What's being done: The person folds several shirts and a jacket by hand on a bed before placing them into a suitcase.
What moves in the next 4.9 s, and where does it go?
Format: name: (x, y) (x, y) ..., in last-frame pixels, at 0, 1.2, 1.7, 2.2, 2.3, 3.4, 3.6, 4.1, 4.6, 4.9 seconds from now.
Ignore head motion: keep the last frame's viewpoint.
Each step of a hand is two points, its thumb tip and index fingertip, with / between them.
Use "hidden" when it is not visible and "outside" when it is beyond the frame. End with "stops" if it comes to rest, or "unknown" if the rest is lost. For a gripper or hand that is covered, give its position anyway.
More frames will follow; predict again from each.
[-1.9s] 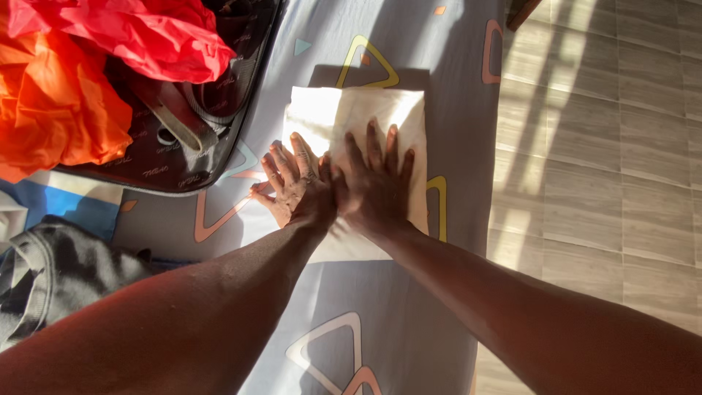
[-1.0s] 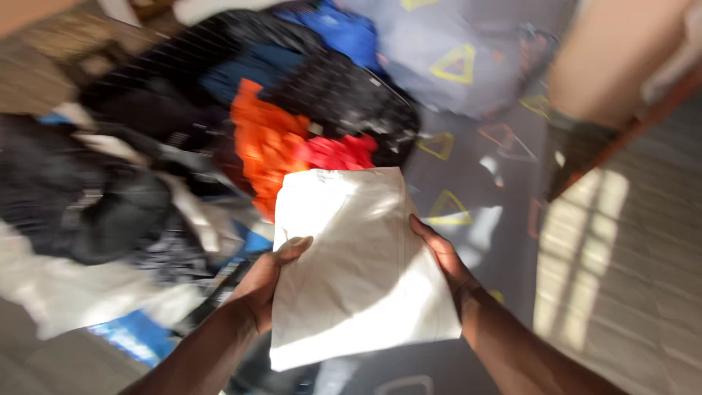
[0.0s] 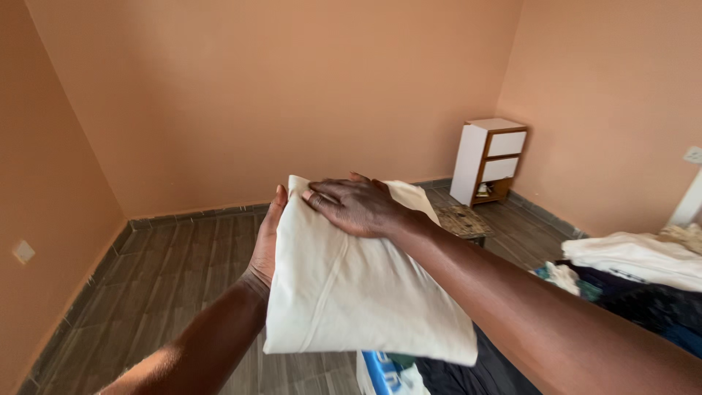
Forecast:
folded cream shirt: (356, 274) (352, 57) (429, 49) (528, 51) (550, 50) (622, 106) (616, 116) (628, 140) stops
folded tan cloth: hidden (442, 89) (442, 89) hidden hidden (612, 222) (618, 222) outside (640, 202) (653, 233)
left hand: (281, 189)/(328, 192) (360, 60)/(369, 71) (449, 46)/(455, 62) (549, 79)/(551, 93) (565, 79)/(567, 94) (598, 139)/(593, 153) (590, 146)/(583, 161) (599, 173)/(595, 185) (574, 185)/(566, 192) (573, 182)/(564, 187)
right hand: (306, 202)/(316, 186) (398, 76)/(393, 84) (477, 73)/(473, 89) (552, 76)/(544, 94) (572, 82)/(561, 101) (620, 215)/(594, 226) (622, 221)/(611, 227) (686, 179)/(684, 178) (639, 207)/(637, 213) (656, 241)/(656, 245)

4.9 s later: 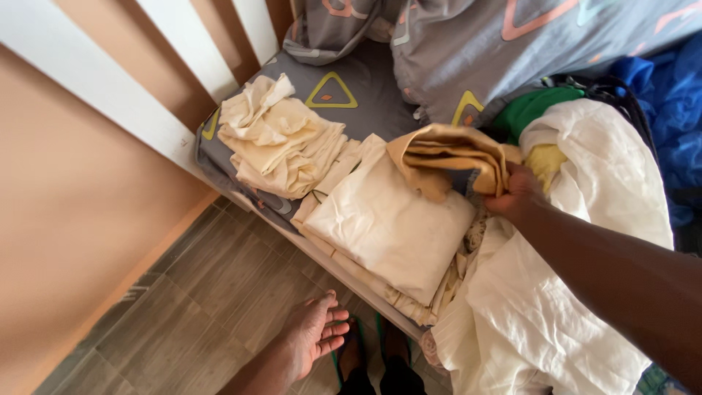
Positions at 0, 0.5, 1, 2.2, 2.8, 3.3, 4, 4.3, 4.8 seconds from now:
folded tan cloth: (452, 157) (460, 128) (460, 128) hidden hidden hidden hidden hidden hidden
left hand: (330, 294)/(336, 305) (495, 203)/(500, 226) outside outside outside outside outside outside outside
right hand: (495, 157)/(480, 156) (535, 180)/(502, 183) outside outside outside outside outside outside unknown

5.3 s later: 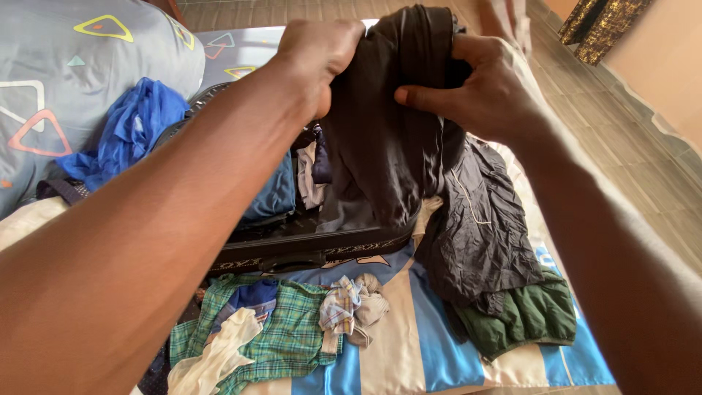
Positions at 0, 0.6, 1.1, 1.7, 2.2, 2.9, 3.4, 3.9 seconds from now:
black trousers: (393, 115) (438, 366) (395, 339) (365, 362) (355, 348) hidden hidden hidden
dark jacket with white piping: (480, 225) (480, 225) (480, 225) (455, 245) (456, 242) (566, 271) outside outside
left hand: (360, 24)/(337, 44) (427, 343)/(395, 328) (376, 308)/(339, 298) (354, 364)/(360, 341) (378, 205)/(382, 229) (424, 157)/(446, 161) (628, 266)/(622, 251) (551, 174)/(503, 102)
right hand: (413, 100)/(445, 80) (449, 293)/(433, 299) (395, 317)/(411, 280) (402, 220)/(442, 196) (459, 191)/(451, 177) (624, 149)/(584, 166) (643, 124)/(622, 127) outside

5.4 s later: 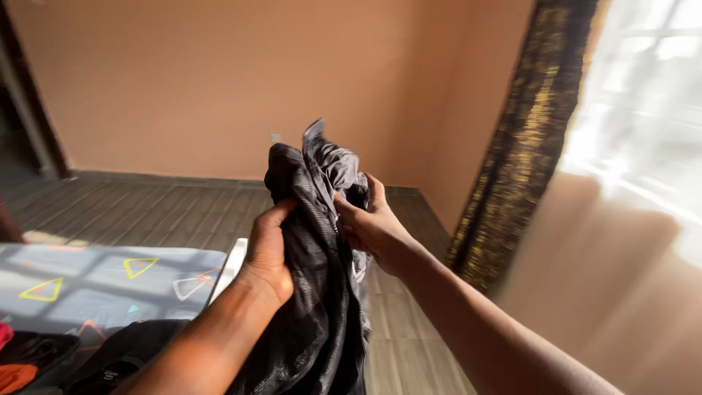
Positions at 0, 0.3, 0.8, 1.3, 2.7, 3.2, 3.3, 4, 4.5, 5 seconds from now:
dark jacket with white piping: (316, 274) (267, 185) (176, 162) (98, 188) (74, 222) (78, 243) (78, 243) (82, 242) (96, 270) (86, 285)
left hand: (296, 195)/(319, 197) (226, 145)/(231, 139) (123, 183)/(80, 211) outside (79, 210)/(72, 212) (127, 243)/(129, 263) (126, 241)/(129, 257) (136, 229)/(136, 234) (158, 236)/(171, 246) (110, 276)/(130, 280)
right hand: (336, 193)/(353, 183) (260, 139)/(256, 143) (162, 118)/(147, 109) (21, 140)/(27, 145) (112, 217)/(118, 210) (131, 224)/(134, 227) (131, 221)/(132, 223) (141, 221)/(140, 229) (179, 251)/(180, 255) (176, 258)/(184, 252)

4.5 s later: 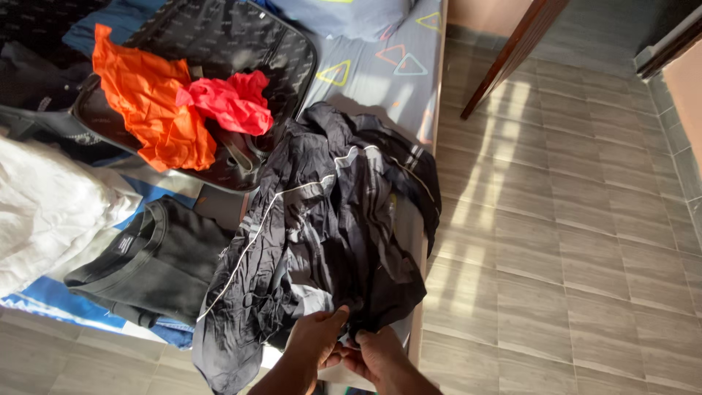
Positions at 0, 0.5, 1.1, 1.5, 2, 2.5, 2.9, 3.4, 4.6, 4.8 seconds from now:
dark jacket with white piping: (327, 230) (349, 223) (360, 201) (360, 202) (366, 202) (351, 173) (355, 126) outside outside outside
left hand: (344, 307)/(342, 322) (347, 245)/(339, 264) (334, 95)/(327, 114) (340, 117)/(344, 123) (327, 143)/(302, 153) (305, 113)/(310, 124) outside/(311, 16) outside outside outside
right hand: (358, 331)/(358, 331) (359, 324)/(366, 338) (361, 116)/(371, 102) (367, 114)/(368, 118) (389, 129)/(385, 114) (409, 97)/(406, 94) (446, 5)/(444, 28) outside outside outside

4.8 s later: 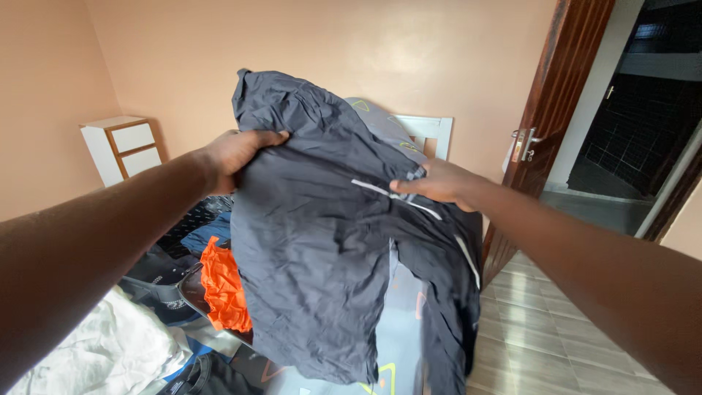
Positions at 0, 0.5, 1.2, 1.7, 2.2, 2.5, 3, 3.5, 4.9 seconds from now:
dark jacket with white piping: (340, 236) (363, 220) (403, 294) (438, 236) outside outside outside (405, 391) outside
left hand: (285, 136)/(284, 146) (379, 13)/(389, 46) (397, 173)/(405, 198) (419, 221)/(425, 219) outside outside outside outside (374, 376)/outside
right hand: (389, 194)/(412, 181) (414, 92)/(369, 114) (442, 200)/(425, 214) (480, 218)/(473, 211) outside outside outside outside outside/(425, 376)

